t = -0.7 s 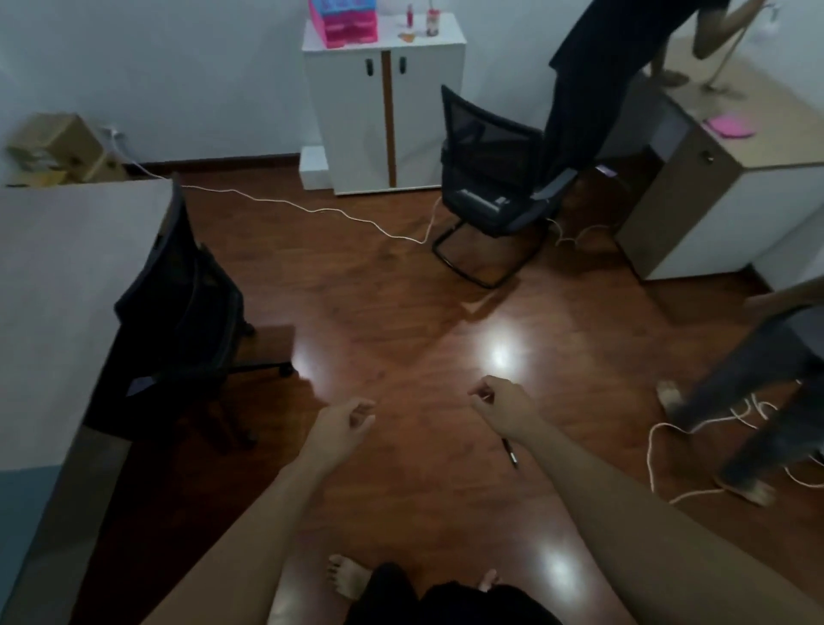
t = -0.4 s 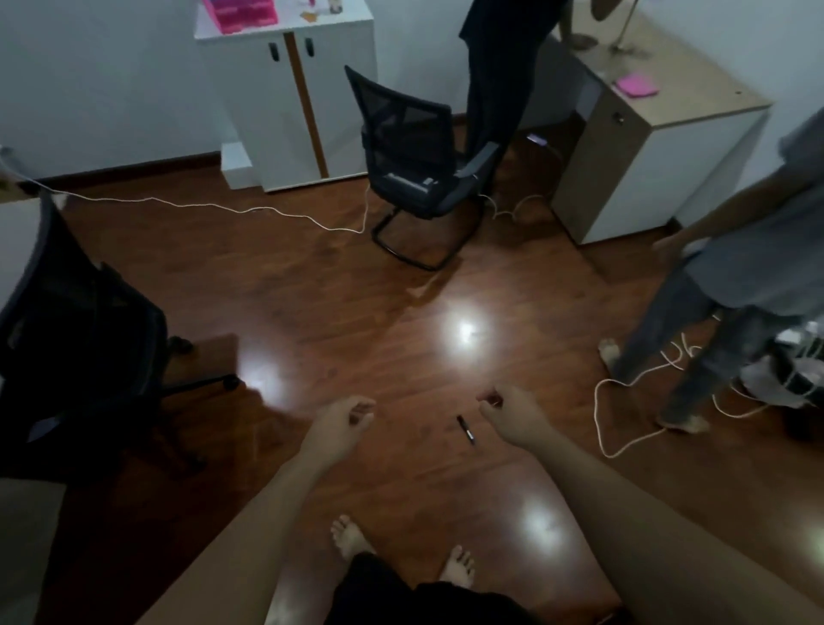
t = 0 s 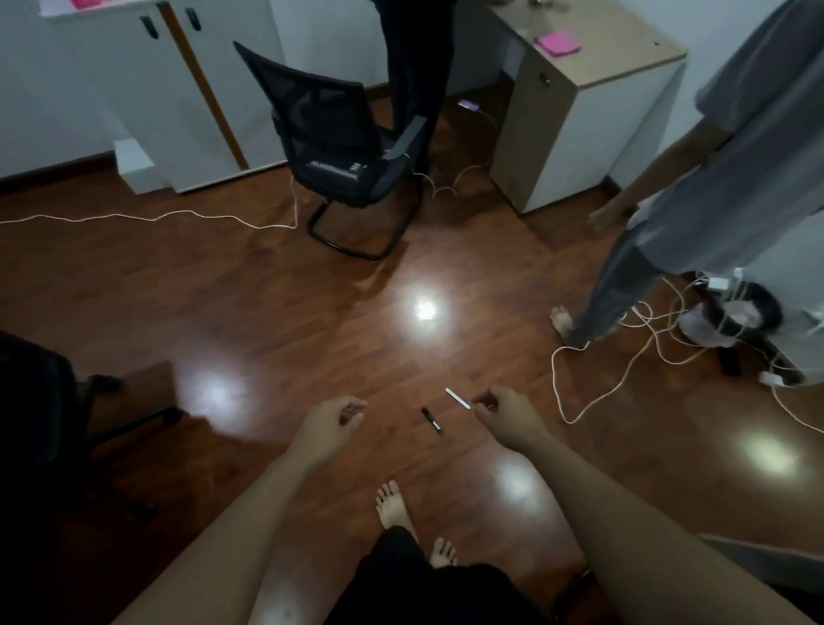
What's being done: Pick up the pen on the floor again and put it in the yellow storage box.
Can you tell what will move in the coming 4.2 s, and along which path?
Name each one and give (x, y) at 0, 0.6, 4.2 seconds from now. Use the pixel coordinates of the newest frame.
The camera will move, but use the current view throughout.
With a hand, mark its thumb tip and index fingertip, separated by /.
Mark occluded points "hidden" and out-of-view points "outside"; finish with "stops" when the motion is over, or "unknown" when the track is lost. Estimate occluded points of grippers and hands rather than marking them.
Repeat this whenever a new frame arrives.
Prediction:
black and silver pen: (433, 420) (433, 420) outside
white pen: (458, 398) (458, 398) (154, 563)
left hand: (360, 416)/(365, 407) (412, 349)/(414, 347) outside
right hand: (479, 407)/(477, 408) (506, 358)/(504, 357) (201, 534)/(190, 525)

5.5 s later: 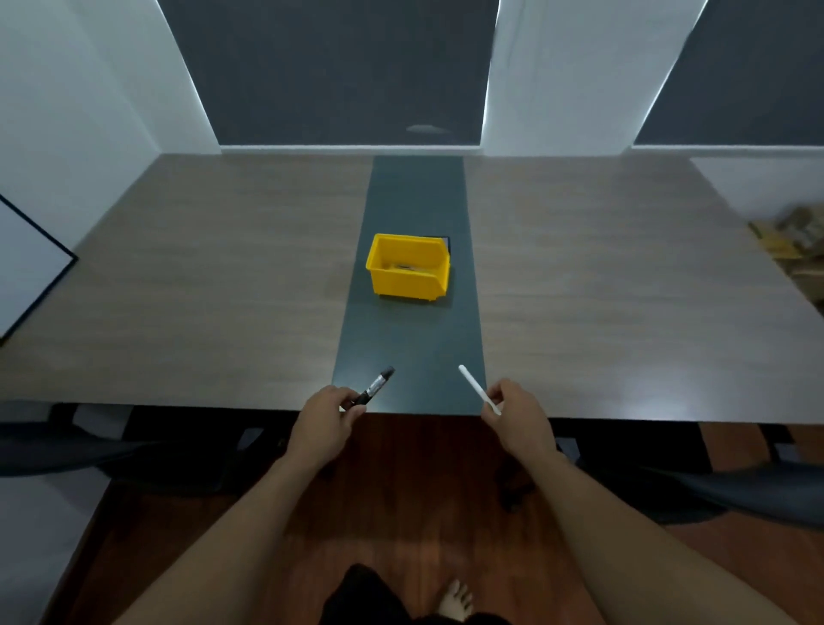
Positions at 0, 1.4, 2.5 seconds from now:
black and silver pen: (369, 390) (383, 245) (399, 243)
white pen: (479, 389) (427, 245) (409, 242)
left hand: (362, 404)/(357, 401) (374, 247)/(377, 246) (383, 240)/(380, 240)
right hand: (485, 410)/(492, 405) (436, 261)/(437, 257) (439, 274)/(446, 291)

